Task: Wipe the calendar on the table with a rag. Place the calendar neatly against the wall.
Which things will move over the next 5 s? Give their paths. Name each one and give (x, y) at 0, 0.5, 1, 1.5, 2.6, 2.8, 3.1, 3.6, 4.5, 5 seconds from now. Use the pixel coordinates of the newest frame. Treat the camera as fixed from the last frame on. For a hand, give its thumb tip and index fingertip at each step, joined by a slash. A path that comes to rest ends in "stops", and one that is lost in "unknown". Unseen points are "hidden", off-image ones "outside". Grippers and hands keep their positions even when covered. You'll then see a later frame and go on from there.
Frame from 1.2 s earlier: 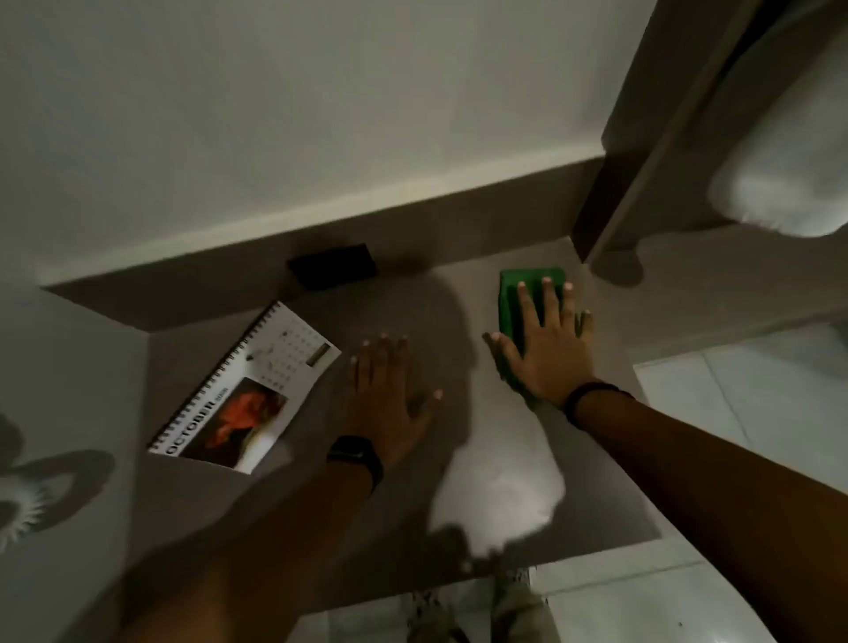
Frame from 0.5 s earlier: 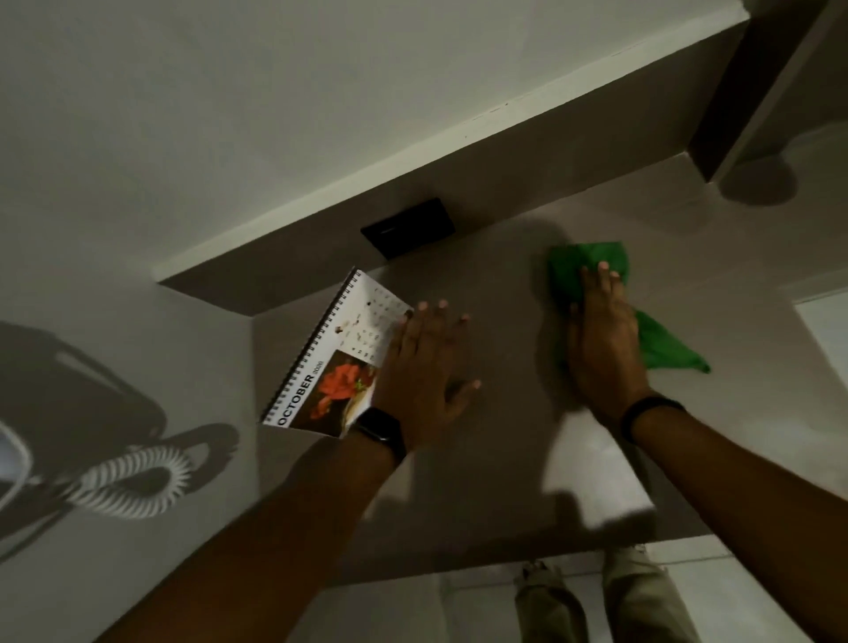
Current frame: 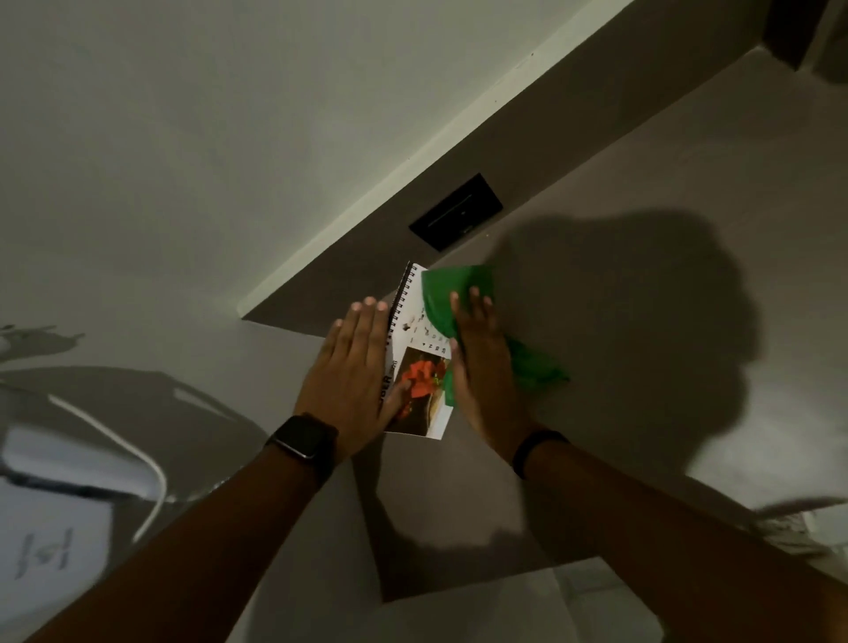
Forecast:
green rag: (474, 331) (464, 331) (455, 324) (444, 358) (606, 250) (729, 168) (745, 169) (770, 172) stops
spiral desk calendar: (419, 355) (419, 355) (419, 355) (419, 355) (419, 355) (419, 355) (419, 355) (419, 355) (402, 331) (390, 309)
left hand: (413, 374)/(381, 308) (416, 385)/(391, 314) (425, 386)/(392, 316) (423, 389)/(391, 318) (517, 304)/(445, 240) (619, 252)/(540, 203) (639, 258)/(581, 219) (593, 275)/(510, 266) (403, 380)/(369, 375) (386, 356)/(357, 344)
right hand: (450, 342)/(462, 293) (439, 358)/(449, 302) (426, 358)/(431, 297) (418, 393)/(420, 334) (606, 274)/(590, 208) (724, 210)/(685, 130) (683, 209)/(680, 163) (617, 217)/(616, 173) (484, 321)/(466, 272) (473, 321)/(466, 266)

